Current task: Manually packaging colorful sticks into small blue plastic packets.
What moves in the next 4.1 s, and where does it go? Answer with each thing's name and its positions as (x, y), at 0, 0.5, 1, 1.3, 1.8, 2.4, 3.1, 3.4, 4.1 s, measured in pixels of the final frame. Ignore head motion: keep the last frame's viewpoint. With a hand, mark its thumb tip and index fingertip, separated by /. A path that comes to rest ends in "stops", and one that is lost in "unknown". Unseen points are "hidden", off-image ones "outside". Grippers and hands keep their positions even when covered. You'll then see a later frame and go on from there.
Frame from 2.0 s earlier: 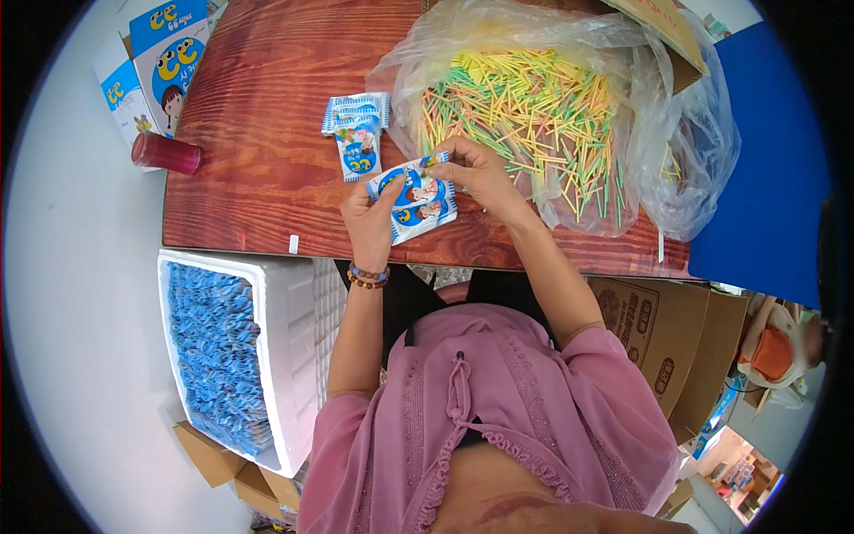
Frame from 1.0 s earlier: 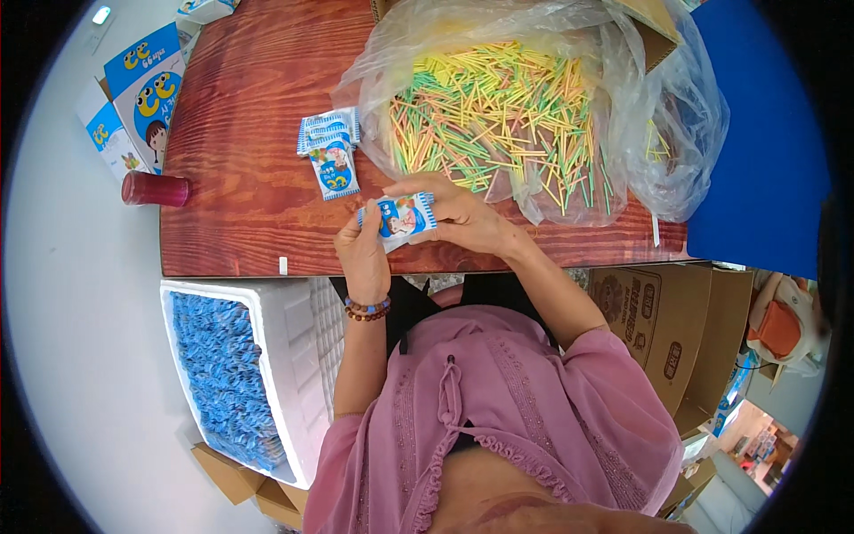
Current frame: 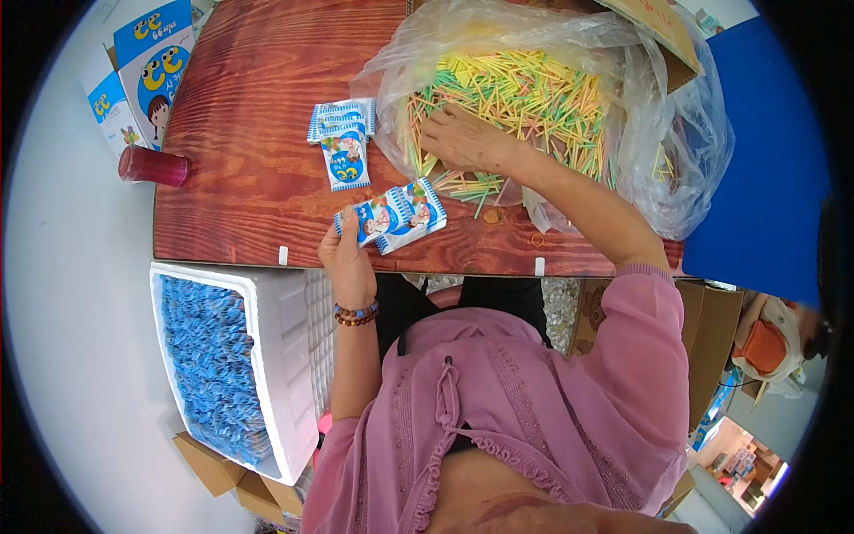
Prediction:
blue and white plastic packet: (371, 218) (373, 219) (381, 214) (403, 192) (421, 180) (418, 177) (425, 180) (429, 170) (397, 160)
bunch of mostly yellow sticks: hidden (467, 121) (480, 136) (510, 131) (497, 156) (485, 155) (476, 154) hidden hidden
left hand: (345, 214)/(358, 209) (351, 214)/(362, 208) (361, 207)/(375, 203) (376, 179)/(397, 183) (395, 172)/(417, 173) (392, 177)/(410, 169) (399, 175)/(416, 168) (404, 166)/(422, 159) (369, 165)/(385, 157)
right hand: (445, 155)/(436, 147) (461, 131)/(454, 124) (465, 145)/(465, 139) (516, 120)/(495, 119) (498, 150)/(488, 138) (479, 150)/(467, 133) (468, 150)/(458, 129) (471, 147)/(450, 118) (472, 173)/(479, 166)

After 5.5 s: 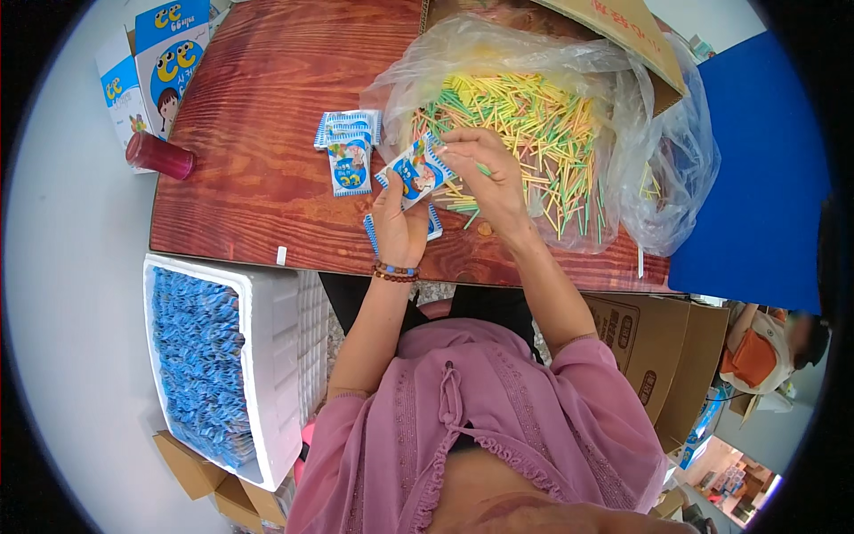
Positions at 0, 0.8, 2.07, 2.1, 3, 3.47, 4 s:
blue and white plastic packet: (415, 171) (464, 176) (347, 176) stops
blue and white plastic packet: (403, 226) (403, 226) (403, 221) (402, 222) (403, 204) stops
left hand: (388, 173)/(407, 165) (415, 172)/(398, 150) (378, 219)/(361, 203) (384, 222)/(367, 206) (392, 205)/(394, 200) (394, 205)/(397, 201) (379, 198)/(389, 202)
right hand: (453, 161)/(443, 152) (477, 170)/(473, 165) (420, 209)/(421, 188) (420, 211)/(420, 189) (422, 197)/(419, 196) (427, 202)/(425, 203) (454, 195)/(447, 188)

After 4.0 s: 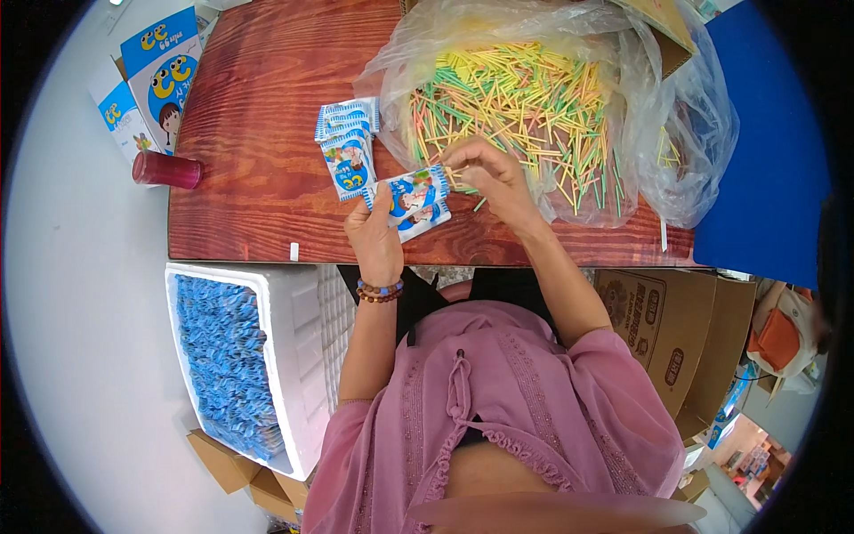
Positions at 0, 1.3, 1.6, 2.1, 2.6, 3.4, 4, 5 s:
blue and white plastic packet: (407, 194) (423, 196) (425, 198) (431, 199) (424, 204) (378, 215) stops
left hand: (380, 186)/(392, 189) (409, 196)/(414, 194) (397, 194)/(407, 193) (398, 188)/(415, 187) (390, 197)/(411, 199) (350, 209)/(370, 208) stops
right hand: (456, 176)/(448, 170) (451, 183)/(449, 152) (463, 177)/(461, 149) (448, 225)/(437, 202) (467, 229)/(450, 209) (477, 146)/(477, 128) (484, 140)/(481, 130) (454, 95)/(455, 86)

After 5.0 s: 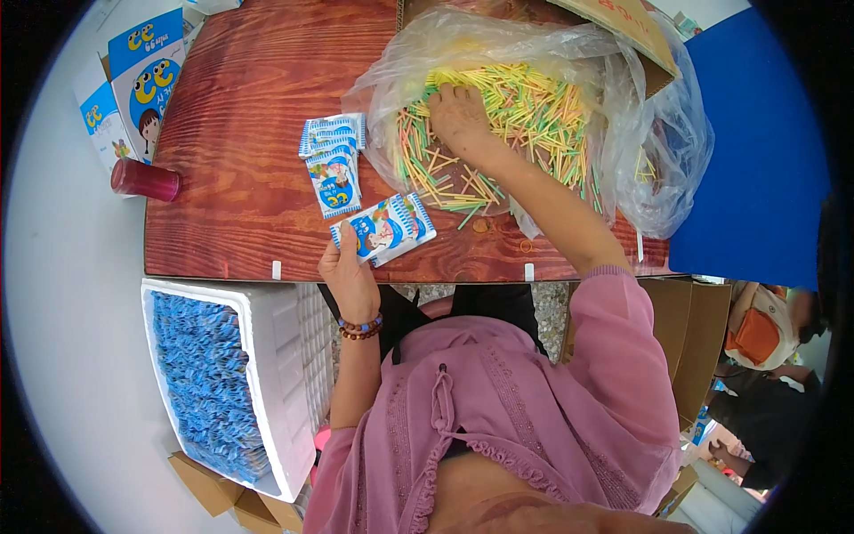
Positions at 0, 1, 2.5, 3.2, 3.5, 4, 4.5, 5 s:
blue and white plastic packet: (370, 232) (371, 232) (425, 184) (432, 175) (425, 167) (448, 161) (393, 172) (337, 186)
bunch of mostly yellow sticks: hidden (480, 134) (482, 163) hidden hidden hidden hidden hidden
left hand: (342, 228)/(359, 224) (348, 225)/(362, 221) (394, 181)/(415, 170) (399, 173)/(419, 161) (395, 169)/(414, 154) (407, 172)/(424, 155) (394, 183)/(384, 163) (330, 203)/(320, 193)
right hand: (441, 112)/(443, 103) (463, 137)/(453, 135) (469, 160)/(447, 141) (473, 135)/(442, 120) (471, 157)/(455, 133) (462, 165)/(454, 152) (420, 163)/(410, 154) (345, 173)/(356, 169)

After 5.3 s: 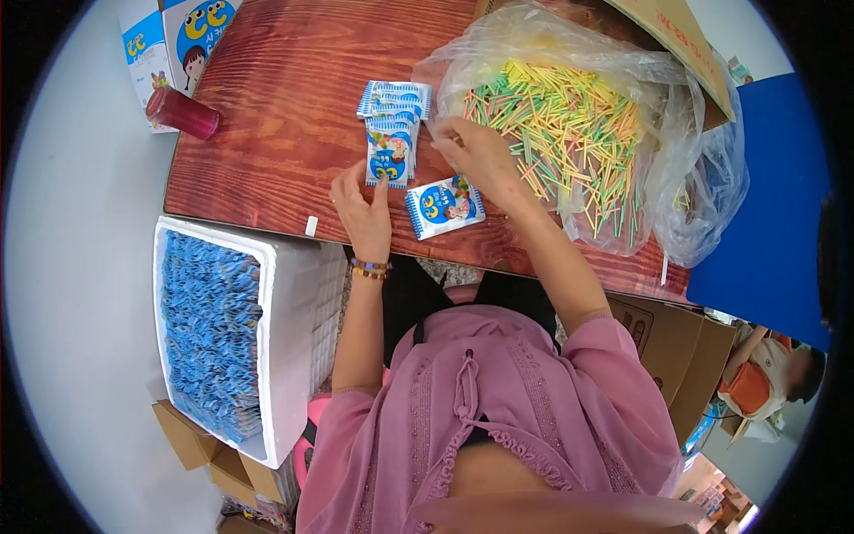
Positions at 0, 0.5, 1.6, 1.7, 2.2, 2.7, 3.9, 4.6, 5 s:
blue and white plastic packet: (444, 207) (453, 196) (482, 184) (484, 191) (486, 197) (456, 195) (462, 201) (455, 203) (452, 204)
bunch of mostly green sticks: hidden hidden hidden hidden hidden hidden (542, 105) (517, 136) (518, 143)
left hand: (386, 180)/(366, 164) (427, 198)/(407, 182) (440, 178)/(444, 176) (437, 177)/(442, 178) (431, 178)/(442, 182) (411, 184)/(423, 191) (423, 188)/(433, 192) stops
right hand: (439, 150)/(446, 142) (466, 182)/(469, 168) (478, 181)/(475, 182) (478, 183)/(476, 185) (484, 221)/(478, 201) (527, 121)/(502, 107) (532, 110)/(524, 102) (507, 146)/(509, 128) (511, 148)/(514, 138)

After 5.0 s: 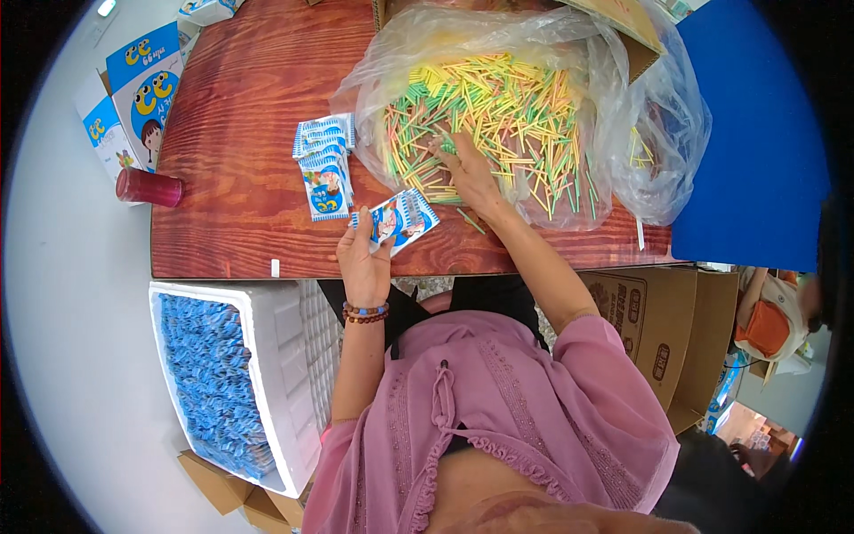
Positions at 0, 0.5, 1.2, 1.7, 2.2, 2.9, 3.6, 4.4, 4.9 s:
blue and white plastic packet: (382, 223) (401, 193) (406, 190) (403, 176) (385, 180) (323, 204) stops
blue and white plastic packet: (414, 222) (414, 222) (414, 222) (414, 222) (414, 222) (414, 222) (376, 214) (380, 211) (378, 220)
bunch of mostly green sticks: (448, 144) (479, 131) (463, 160) hidden hidden hidden hidden hidden hidden
left hand: (360, 216)/(371, 215) (373, 189)/(388, 190) (378, 185)/(397, 179) (374, 177)/(394, 160) (374, 187)/(379, 169) (330, 209)/(304, 196) (380, 215)/(369, 212) (375, 209)/(376, 207) (354, 207)/(365, 210)
right hand: (442, 151)/(444, 140) (487, 118)/(466, 119) (452, 158)/(439, 152) (441, 139)/(409, 127) (406, 162)/(403, 164) (362, 172)/(359, 164) (409, 192)/(407, 174) (408, 193)/(406, 195) (427, 195)/(420, 189)

